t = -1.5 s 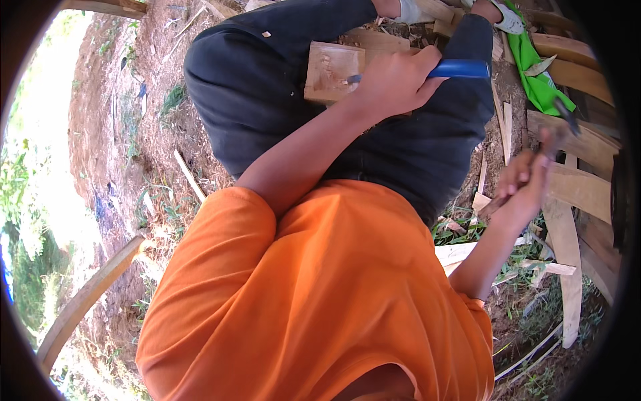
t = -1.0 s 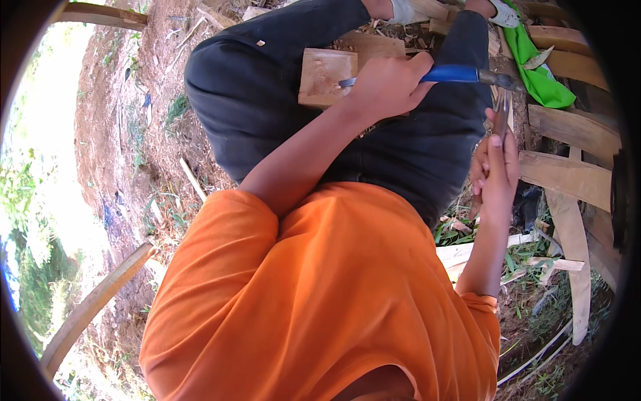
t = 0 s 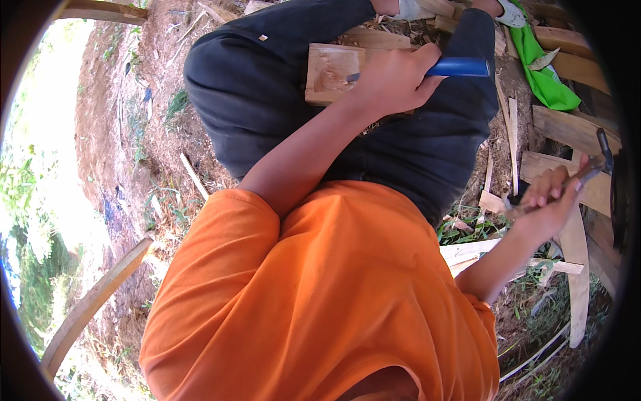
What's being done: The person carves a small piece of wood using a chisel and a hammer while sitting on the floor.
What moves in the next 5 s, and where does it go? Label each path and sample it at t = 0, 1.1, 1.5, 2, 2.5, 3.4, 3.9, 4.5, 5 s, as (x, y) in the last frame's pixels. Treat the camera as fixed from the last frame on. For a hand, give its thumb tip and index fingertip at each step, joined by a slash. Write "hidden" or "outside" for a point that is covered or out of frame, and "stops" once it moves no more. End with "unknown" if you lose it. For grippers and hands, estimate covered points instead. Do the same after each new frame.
blue-handled chisel: (423, 69) (415, 79) (411, 79) (426, 87) (425, 62) (423, 70) (425, 75) (418, 74) (417, 71)
wooden-handled hammer: (569, 182) (520, 152) (529, 160) (528, 156) (585, 191) (559, 172) (561, 163) (537, 145) (538, 146)
left hand: (439, 80)/(431, 62) (431, 90)/(425, 75) (428, 87)/(421, 73) (441, 96)/(437, 79) (443, 71)/(430, 57) (441, 81)/(433, 65) (443, 83)/(435, 67) (433, 83)/(428, 67) (431, 81)/(425, 65)
right hand: (578, 177)/(578, 153) (528, 135)/(521, 116) (536, 147)/(532, 126) (533, 146)/(529, 124) (598, 178)/(597, 148) (568, 149)/(565, 130) (569, 155)/(566, 133) (541, 133)/(534, 112) (540, 129)/(536, 109)

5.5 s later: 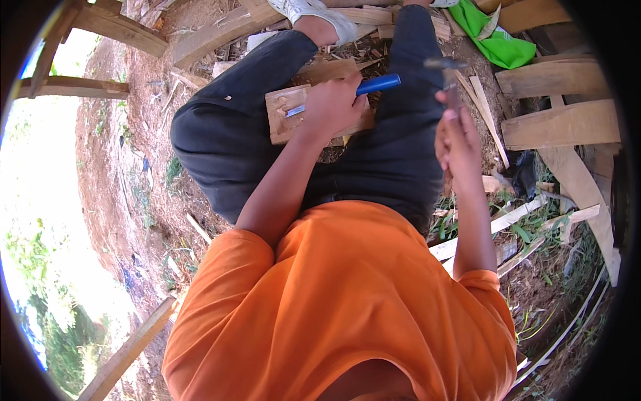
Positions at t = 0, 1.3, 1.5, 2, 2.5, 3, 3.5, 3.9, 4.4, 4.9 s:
blue-handled chisel: (346, 93) (359, 82) (357, 84) (342, 90) (357, 72) (355, 77) (346, 84) (362, 69) (355, 70) (353, 77)
wooden-handled hammer: (452, 115) (477, 112) (483, 104) (427, 117) (490, 108) (464, 89) (426, 103) (472, 106) (451, 86) (438, 92)
left hand: (362, 95)/(356, 84) (372, 87)/(364, 75) (371, 89)/(363, 77) (360, 91)/(352, 82) (372, 71)/(361, 65) (370, 78)/(360, 73) (362, 86)/(352, 79) (378, 70)/(366, 66) (371, 69)/(360, 67) (367, 79)/(360, 72)
right hand: (448, 111)/(438, 98) (471, 95)/(460, 80) (484, 93)/(472, 78) (428, 108)/(416, 103) (490, 98)/(476, 84) (463, 82)/(448, 69) (422, 96)/(412, 92) (468, 97)/(456, 87) (444, 78)/(434, 71) (428, 87)/(418, 84)

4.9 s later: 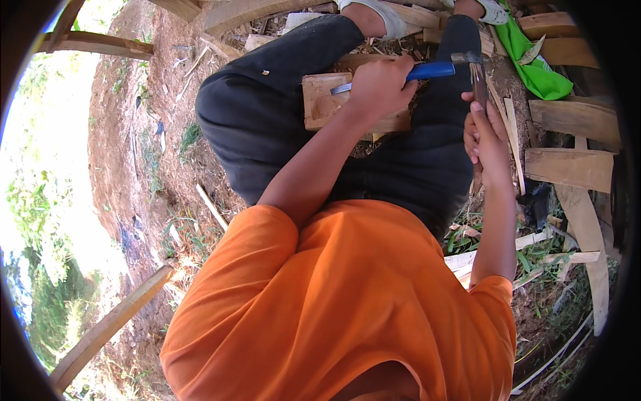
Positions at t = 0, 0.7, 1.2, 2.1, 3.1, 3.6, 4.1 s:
blue-handled chisel: (397, 75) (387, 76) (401, 52) (412, 81) (417, 94) (412, 97) (409, 100)
wooden-handled hammer: (481, 110) (483, 111) (531, 131) (511, 101) (507, 129) (487, 163) (524, 186)
left hand: (410, 81)/(405, 72) (407, 80)/(397, 73) (418, 53)/(405, 49) (428, 91)/(415, 82) (432, 99)/(424, 90) (426, 104)/(418, 95) (425, 110)/(416, 101)
right hand: (473, 104)/(461, 98) (482, 99)/(468, 88) (531, 121)/(520, 107) (509, 94)/(494, 78) (507, 121)/(493, 106) (489, 165)/(483, 141) (525, 178)/(519, 152)

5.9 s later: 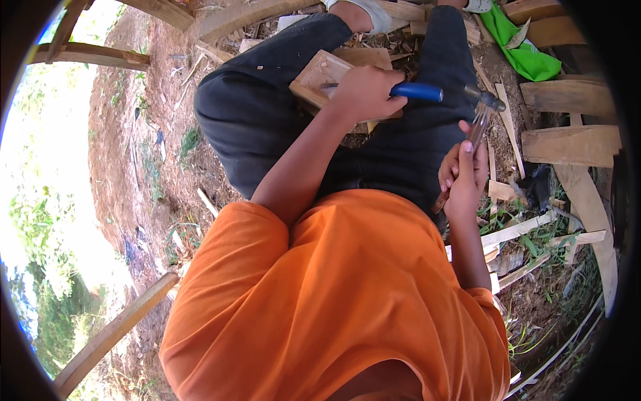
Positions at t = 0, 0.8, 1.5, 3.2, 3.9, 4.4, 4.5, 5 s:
blue-handled chisel: (384, 89) (390, 90) (384, 96) (407, 70) (410, 81) (413, 82) (418, 80) (416, 65)
wooden-handled hammer: (471, 143) (481, 144) (449, 142) (459, 62) (456, 72) (469, 85) (477, 84) (475, 60)
small carved wooden block: (322, 81) (322, 81) (322, 81) (342, 80) (333, 84) stops
left hand: (403, 100)/(396, 88) (406, 102)/(398, 90) (402, 109)/(393, 97) (342, 110)/(326, 56) (424, 91)/(413, 61) (437, 88)/(431, 68) (445, 86)/(436, 70) (438, 67)/(427, 52)
right hand: (471, 141)/(462, 124) (464, 135)/(461, 114) (444, 140)/(440, 123) (438, 57)/(451, 40) (440, 66)/(450, 48) (446, 79)/(458, 61) (454, 76)/(465, 59) (445, 52)/(456, 34)

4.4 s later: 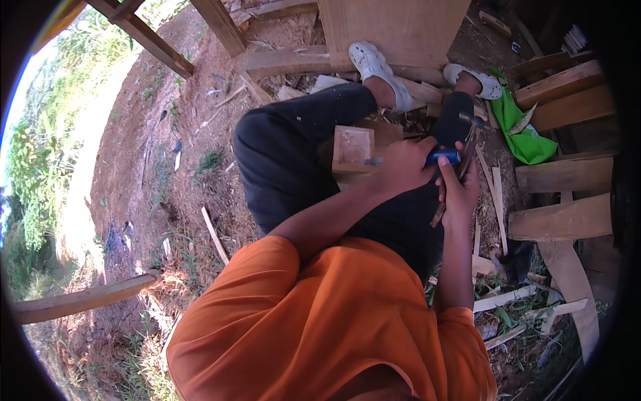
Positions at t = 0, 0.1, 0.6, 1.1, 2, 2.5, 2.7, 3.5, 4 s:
blue-handled chisel: (416, 158) (420, 157) (420, 144) (415, 154) (415, 141) (416, 145) (415, 148) (415, 151) (411, 154)
wooden-handled hammer: (460, 165) (467, 165) (467, 144) (466, 153) (524, 200) (487, 179) (480, 184) (491, 205) (497, 207)
left hand: (434, 166)/(432, 148) (441, 164)/(436, 150) (437, 148)/(431, 135) (433, 159)/(427, 146) (434, 142)/(426, 134) (434, 148)/(428, 136) (433, 152)/(429, 138) (433, 155)/(428, 142) (428, 159)/(425, 147)
right hand: (441, 158)/(455, 145) (448, 156)/(461, 143) (444, 137)/(457, 122) (449, 150)/(458, 136) (523, 192)/(514, 170) (488, 174)/(482, 163) (488, 179)/(483, 169) (490, 187)/(483, 176) (498, 192)/(488, 182)

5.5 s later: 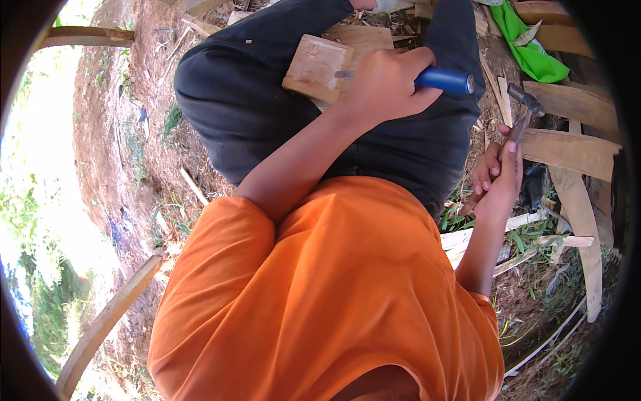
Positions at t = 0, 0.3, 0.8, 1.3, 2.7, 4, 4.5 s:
blue-handled chisel: (407, 77) (401, 65) (400, 83) (408, 64) (400, 81) (401, 64) (379, 77)
wooden-handled hammer: (509, 146) (557, 179) (469, 143) (539, 164) (547, 159) (378, 79) (378, 79)
small carved wooden block: (317, 68) (317, 68) (317, 68) (317, 68) (317, 68) (327, 69) (334, 75)
left hand: (433, 83)/(427, 69) (428, 73)/(419, 58) (428, 91)/(422, 75) (438, 72)/(429, 56) (423, 95)/(420, 79) (306, 93)/(339, 38) (314, 102)/(360, 48)
right hand: (513, 141)/(499, 125) (566, 171)/(551, 135) (478, 138)/(467, 118) (553, 157)/(542, 133) (561, 152)/(543, 118) (436, 86)/(412, 52) (396, 81)/(367, 71)

